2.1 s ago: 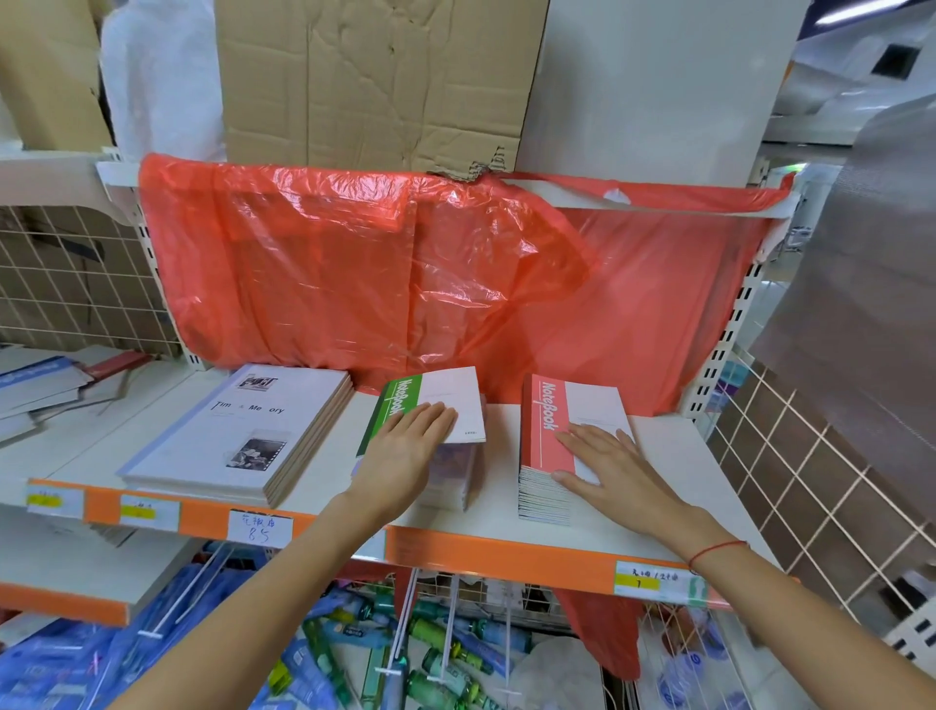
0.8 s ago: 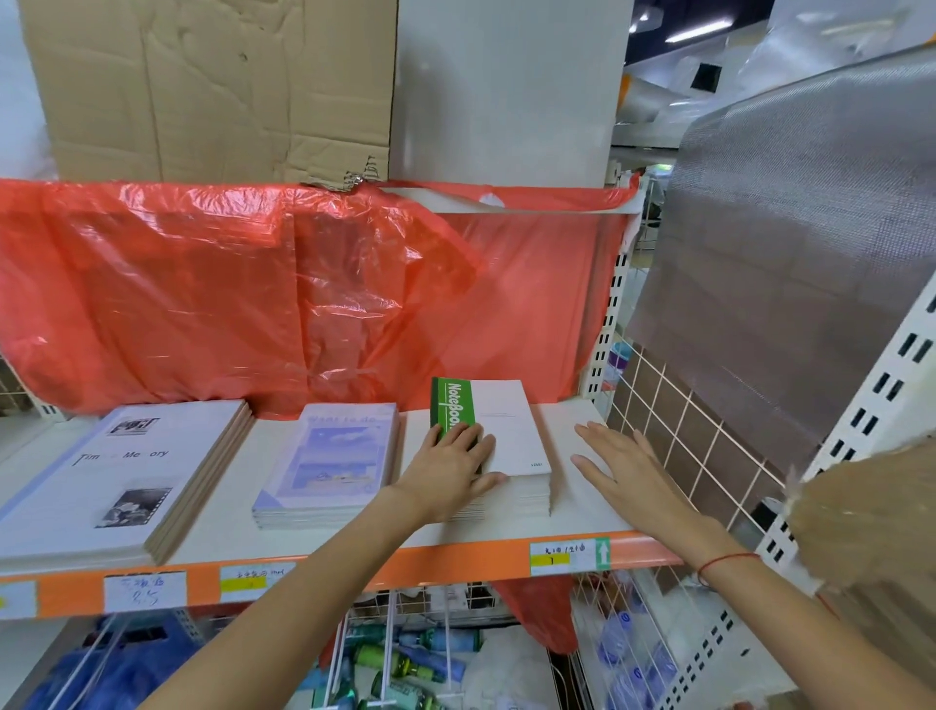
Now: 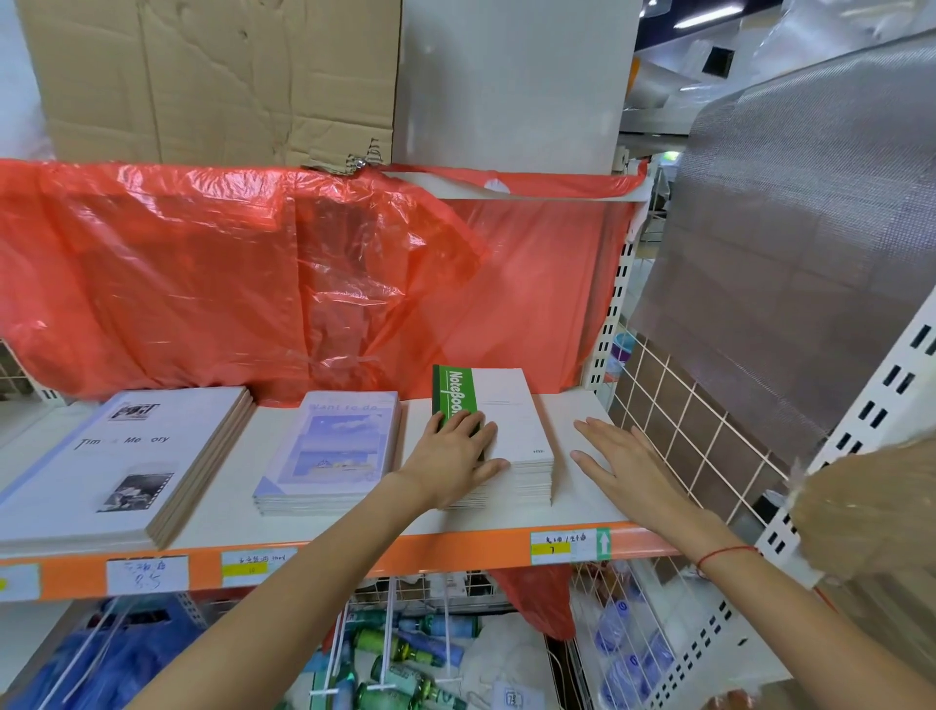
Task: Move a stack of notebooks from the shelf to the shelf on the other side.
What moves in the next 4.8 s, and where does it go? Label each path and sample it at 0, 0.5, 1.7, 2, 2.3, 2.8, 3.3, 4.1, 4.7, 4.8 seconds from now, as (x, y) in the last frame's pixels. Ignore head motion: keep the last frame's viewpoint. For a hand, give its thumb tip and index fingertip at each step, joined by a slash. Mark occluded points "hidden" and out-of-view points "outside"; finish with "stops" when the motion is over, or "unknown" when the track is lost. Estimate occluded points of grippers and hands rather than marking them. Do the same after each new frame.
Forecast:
left hand: (504, 456)/(491, 421) (482, 439)/(467, 407) outside outside outside outside outside outside outside outside
right hand: (574, 451)/(573, 416) (549, 431)/(550, 398) outside outside outside outside outside outside outside outside

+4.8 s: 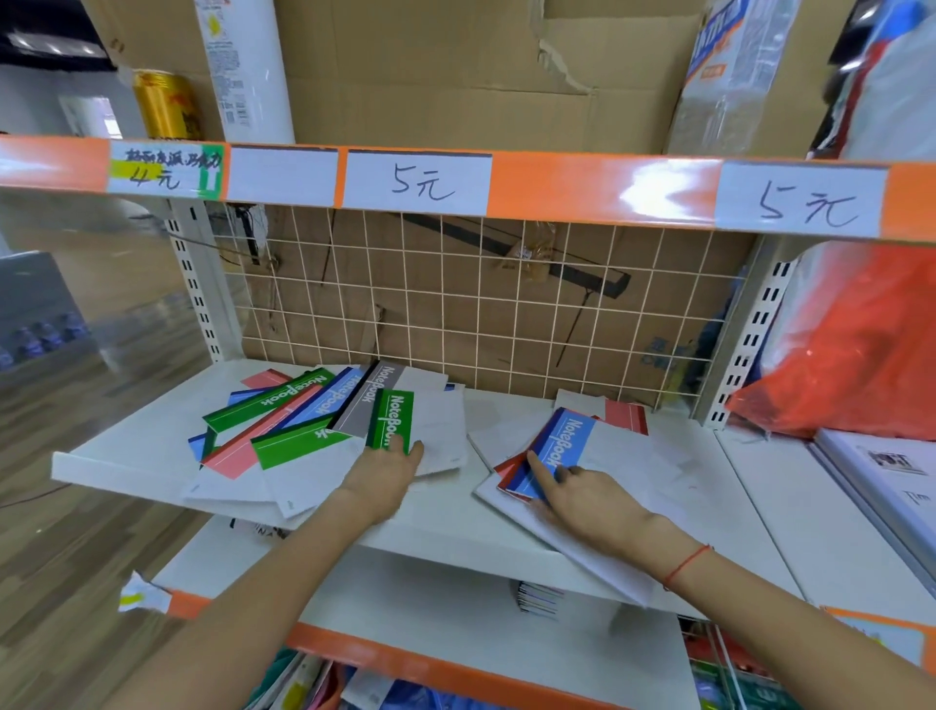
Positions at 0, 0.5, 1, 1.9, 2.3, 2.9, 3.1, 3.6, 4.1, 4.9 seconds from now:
green and white notebook: (414, 430) (411, 436) (456, 403) outside outside outside outside outside outside outside
blue and white notebook: (597, 467) (605, 464) (646, 444) outside outside outside outside outside outside outside
left hand: (392, 477)/(419, 435) (382, 472)/(410, 436) (402, 484)/(451, 416) outside outside outside outside outside outside outside
right hand: (526, 488)/(525, 439) (605, 527)/(580, 468) (700, 535)/(644, 464) outside outside outside outside outside outside outside

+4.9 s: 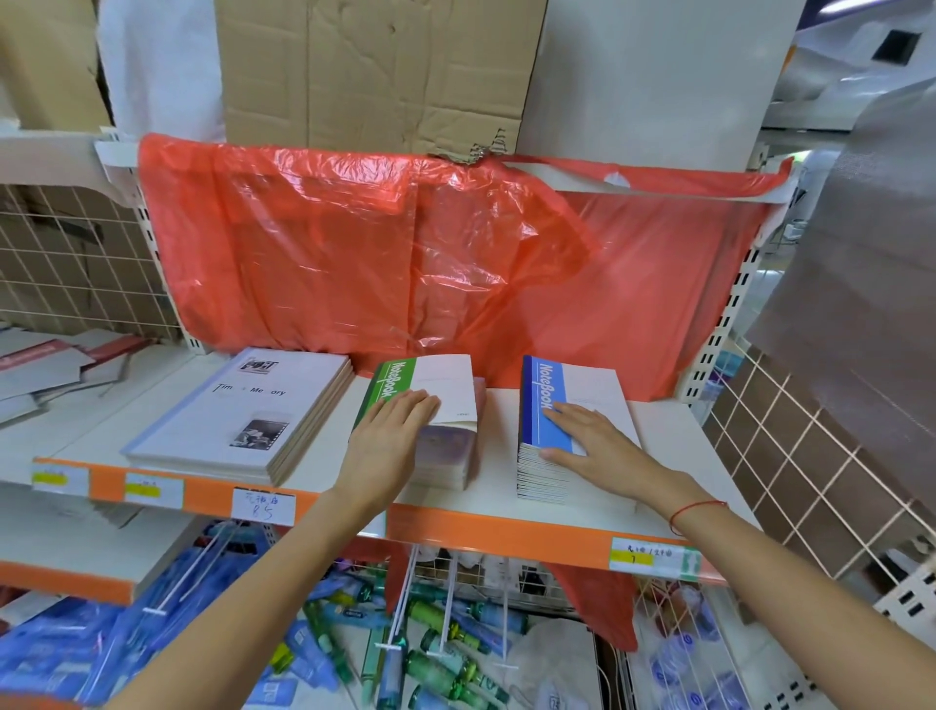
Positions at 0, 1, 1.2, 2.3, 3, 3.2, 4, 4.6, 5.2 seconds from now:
green and white notebook: (420, 394) (496, 364) (551, 369) (578, 411) stops
blue and white notebook: (579, 408) (595, 425) (595, 425) hidden hidden hidden hidden hidden hidden
left hand: (400, 428)/(426, 403) (465, 399)/(498, 373) (519, 412)/(559, 391) (581, 453)/(587, 417) (581, 450)/(585, 415) (583, 450)/(585, 416) (355, 468)/(346, 453) outside/(8, 463) outside
right hand: (544, 452)/(541, 407) (596, 419)/(599, 378) (661, 414)/(671, 381) (662, 448)/(670, 413) (663, 451)/(663, 418) (669, 451)/(659, 415) (459, 452)/(460, 401) (136, 476)/(147, 423) outside

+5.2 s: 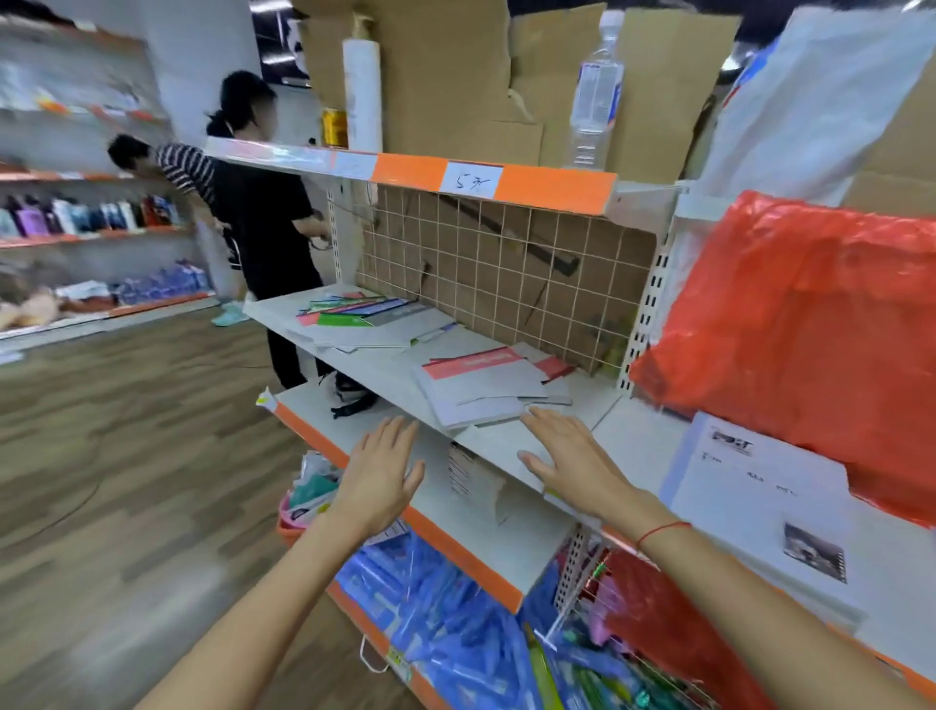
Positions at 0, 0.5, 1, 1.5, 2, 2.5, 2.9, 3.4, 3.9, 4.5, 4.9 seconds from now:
grey and white notebook: (414, 322) (414, 322) (414, 322) (409, 327) (407, 331) (408, 340) (407, 335) (509, 371) (724, 447) outside outside
red and white notebook: (484, 375) (484, 375) (487, 373) (479, 369) (478, 376) (477, 374) (504, 380) (602, 394) outside outside outside
left hand: (422, 465)/(409, 449) (383, 379)/(381, 354) (374, 346)/(384, 324) (397, 345)/(402, 311) (394, 349)/(404, 319) (374, 356)/(403, 332) (373, 347)/(406, 325) unknown
right hand: (520, 446)/(520, 403) (468, 379)/(480, 353) (425, 377)/(469, 355) (408, 364)/(464, 351) (415, 379)/(453, 350) (437, 378)/(447, 352) (479, 407)/(478, 377) (577, 442)/(573, 383) outside/(916, 619) outside outside

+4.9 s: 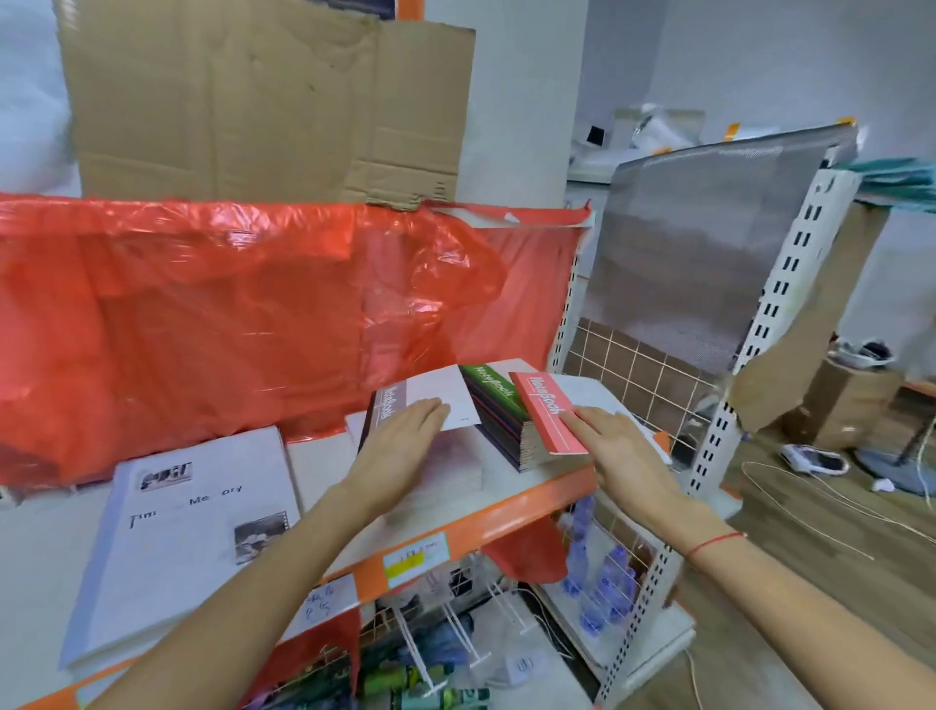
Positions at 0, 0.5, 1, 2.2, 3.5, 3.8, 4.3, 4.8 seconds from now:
grey and white notebook: (421, 407) (406, 404) (404, 414) (391, 421) (506, 398) (510, 398) (501, 392) (501, 392)
red and white notebook: (588, 416) (545, 394) (559, 391) (542, 387) hidden hidden hidden hidden
left hand: (395, 459)/(439, 409) (388, 470)/(428, 404) (427, 463)/(442, 408) (422, 471)/(438, 415) (555, 414)/(543, 400) (584, 414)/(542, 390) (568, 411)/(541, 388) (576, 409)/(541, 389)
right hand: (611, 476)/(569, 418) (579, 428)/(539, 401) (579, 424)/(529, 399) (547, 417)/(516, 395) (598, 379)/(586, 364) (595, 384)/(581, 366) (597, 390)/(584, 373) (596, 391)/(581, 375)

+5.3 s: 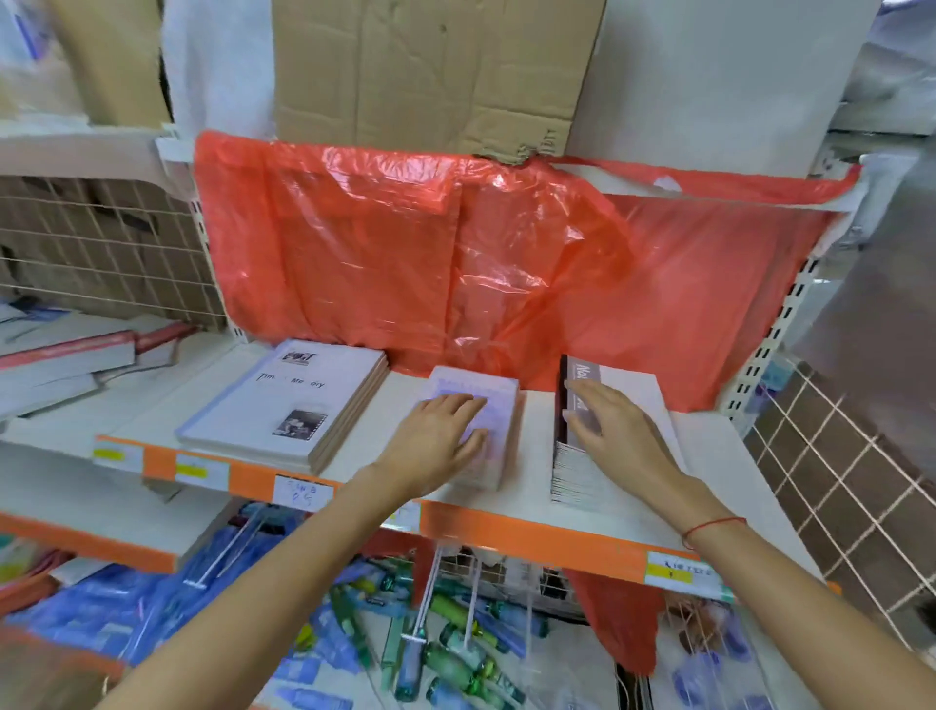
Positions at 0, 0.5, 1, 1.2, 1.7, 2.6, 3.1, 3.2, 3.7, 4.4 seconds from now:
green and white notebook: hidden outside outside outside outside outside outside outside outside (86, 336)
red and white notebook: (66, 360) (66, 360) (66, 360) (66, 360) (66, 360) (95, 367) (75, 377) (70, 374) (112, 375) (207, 389)
left hand: (485, 430)/(480, 406) (106, 457)/(134, 425) outside outside outside outside outside outside outside outside/(33, 338)
right hand: (568, 411)/(566, 381) (216, 425)/(217, 387) (16, 415)/(34, 382) outside/(13, 362) outside/(4, 347) outside/(6, 361) outside outside (31, 388)/(37, 358) (115, 471)/(123, 395)

